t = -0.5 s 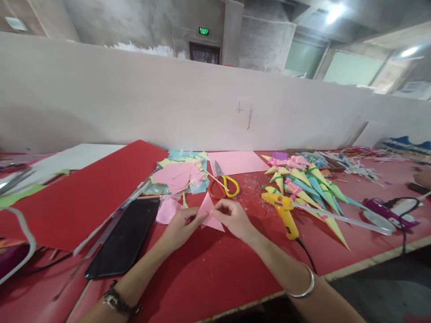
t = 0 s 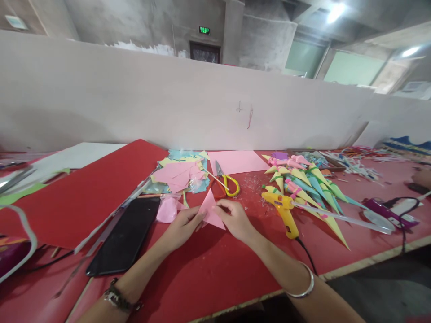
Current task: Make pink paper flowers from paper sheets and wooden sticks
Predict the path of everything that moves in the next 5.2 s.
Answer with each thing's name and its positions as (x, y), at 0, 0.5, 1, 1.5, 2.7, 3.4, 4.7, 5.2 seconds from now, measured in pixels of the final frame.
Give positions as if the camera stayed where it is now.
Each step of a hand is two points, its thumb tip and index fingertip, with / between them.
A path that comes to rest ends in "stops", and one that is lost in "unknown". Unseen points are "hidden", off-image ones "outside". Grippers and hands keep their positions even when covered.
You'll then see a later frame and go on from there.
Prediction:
folded pink paper triangle: (211, 211) (205, 206) (213, 212) (209, 210) (213, 211) (214, 214) (215, 204) (209, 202)
left hand: (207, 211)/(199, 226) (202, 210)/(192, 222) (209, 215)/(200, 230) (204, 208)/(203, 229) (214, 221)/(214, 235) (211, 217)/(206, 235) (209, 210)/(209, 233) (204, 204)/(204, 228)
right hand: (213, 209)/(211, 211) (212, 222)/(202, 213) (212, 211)/(212, 209) (217, 209)/(205, 206) (209, 216)/(210, 219) (210, 210)/(213, 216) (210, 209)/(215, 229) (210, 209)/(208, 224)

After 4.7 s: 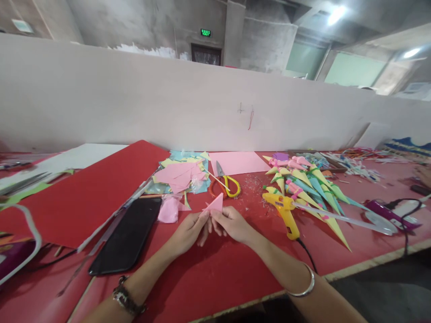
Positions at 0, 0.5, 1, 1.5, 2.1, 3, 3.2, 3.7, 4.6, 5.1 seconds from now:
folded pink paper triangle: (216, 205) (210, 202) (204, 196) (199, 194) (189, 191) (191, 193) (187, 192) (181, 191) (184, 203) (198, 198)
pink paper triangle: hidden (209, 216) (209, 216) (207, 217) (200, 215) stops
thin wooden stick: (218, 180) (218, 180) (218, 180) (218, 180) (218, 180) (214, 170) (214, 188) (210, 192) (210, 194) (217, 200)
left hand: (210, 210)/(210, 233) (205, 205)/(205, 228) (198, 198)/(200, 218) (199, 199)/(197, 201) (191, 197)/(189, 200) (189, 201)/(188, 205) (186, 199)/(184, 204) (180, 197)/(178, 199) (188, 197)/(183, 205) (194, 203)/(193, 210)
right hand: (211, 210)/(215, 230) (211, 209)/(209, 224) (217, 200)/(214, 206) (216, 223)/(203, 212) (211, 207)/(206, 207) (225, 181)/(218, 178) (213, 188)/(208, 190) (215, 193)/(206, 192) (213, 194)/(210, 195) (200, 203)/(203, 208)

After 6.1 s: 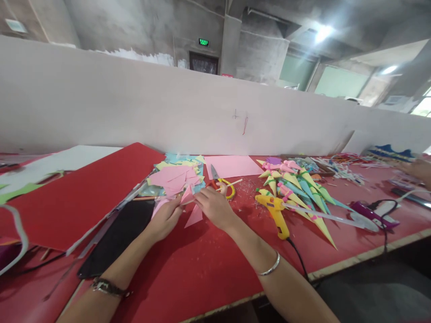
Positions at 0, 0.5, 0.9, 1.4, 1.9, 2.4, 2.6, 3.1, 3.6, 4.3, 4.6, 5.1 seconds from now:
folded pink paper triangle: (188, 196) (191, 194) (192, 196) (192, 197) (191, 196) (190, 196) (190, 198) (192, 203) (198, 199) stops
thin wooden stick: (213, 192) (213, 195) (214, 199) (216, 198) (216, 196) (216, 194) (214, 196) (215, 199) (215, 200) (220, 203) (221, 204) (219, 206)
left hand: (183, 205)/(187, 210) (187, 202)/(187, 203) (191, 201)/(186, 209) (192, 200)/(184, 211) (192, 200)/(184, 210) (188, 197)/(181, 209) (191, 205)/(187, 206) (191, 210)/(185, 214) (193, 205)/(196, 210) (193, 203)/(198, 210) (190, 201)/(196, 200) (189, 199)/(183, 213)
right hand: (193, 200)/(196, 202) (198, 198)/(196, 201) (196, 203)/(197, 205) (196, 203)/(197, 205) (194, 203)/(197, 204) (192, 199)/(194, 203) (193, 201)/(192, 203) (196, 205)/(198, 209) (199, 203)/(200, 207) (196, 205)/(199, 208) (196, 205)/(200, 209) (198, 204)/(202, 213)

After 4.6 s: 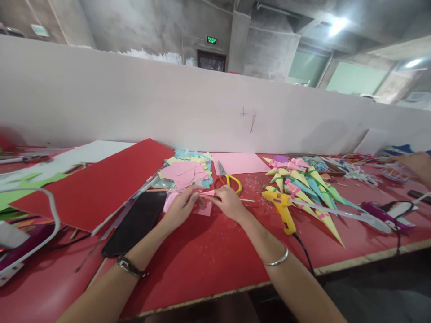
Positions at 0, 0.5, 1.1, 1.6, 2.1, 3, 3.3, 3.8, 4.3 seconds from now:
left hand: (199, 193)/(204, 193) (197, 192)/(192, 204) (198, 195)/(199, 202) (200, 193)/(194, 209) (199, 193)/(195, 207) (200, 195)/(191, 210) stops
right hand: (204, 198)/(207, 202) (206, 197)/(209, 206) (203, 200)/(208, 207) (203, 200)/(213, 209) (203, 201)/(207, 204) (203, 202)/(201, 202) (204, 201)/(196, 199) stops

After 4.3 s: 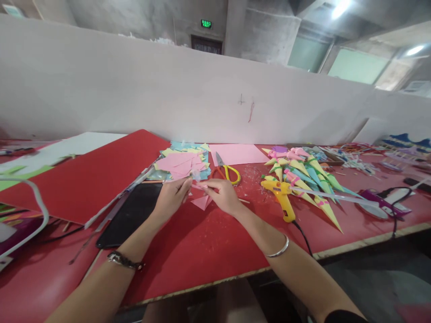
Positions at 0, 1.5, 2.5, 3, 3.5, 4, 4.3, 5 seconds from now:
folded pink paper triangle: (198, 185) (198, 183) (195, 185) (196, 184) (197, 183) (193, 181) (192, 182) (182, 178)
thin wooden stick: (222, 193) (224, 188) (222, 185) (222, 185) (222, 184) (223, 185) (222, 185) (226, 189)
left hand: (191, 179)/(186, 198) (193, 181)/(192, 194) (194, 181)/(192, 194) (194, 181)/(190, 196) (196, 183)/(197, 189) (193, 180)/(193, 183) (194, 182)/(194, 181) (187, 178)/(179, 166)
right hand: (202, 187)/(194, 186) (200, 186)/(198, 187) (198, 188)/(201, 190) (196, 188)/(197, 188) (199, 188)/(197, 185) (201, 189)/(199, 179) (201, 189)/(199, 180) (200, 195)/(209, 193)

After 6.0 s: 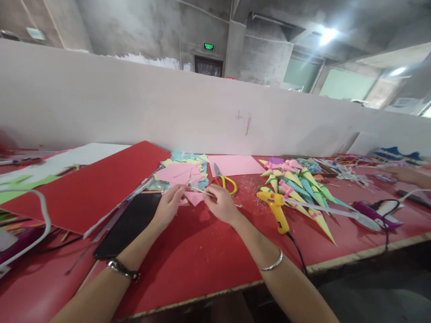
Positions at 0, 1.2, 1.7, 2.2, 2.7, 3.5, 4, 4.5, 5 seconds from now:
thin wooden stick: (213, 196) (214, 198) (214, 199) (213, 203) (213, 203) (215, 202) (215, 204) stops
left hand: (186, 189)/(190, 191) (194, 194)/(196, 199) (193, 196)/(194, 199) (196, 197)/(196, 197) (197, 197)/(197, 192) (195, 193)/(190, 208) (195, 192)/(190, 207) (192, 190)/(191, 208) (192, 190)/(191, 206)
right hand: (205, 195)/(206, 203) (201, 195)/(202, 203) (201, 197)/(199, 203) (198, 200)/(200, 201) (198, 200)/(199, 205) (199, 198)/(198, 202) (197, 199)/(193, 194) (195, 206)/(194, 200) (198, 200)/(195, 201)

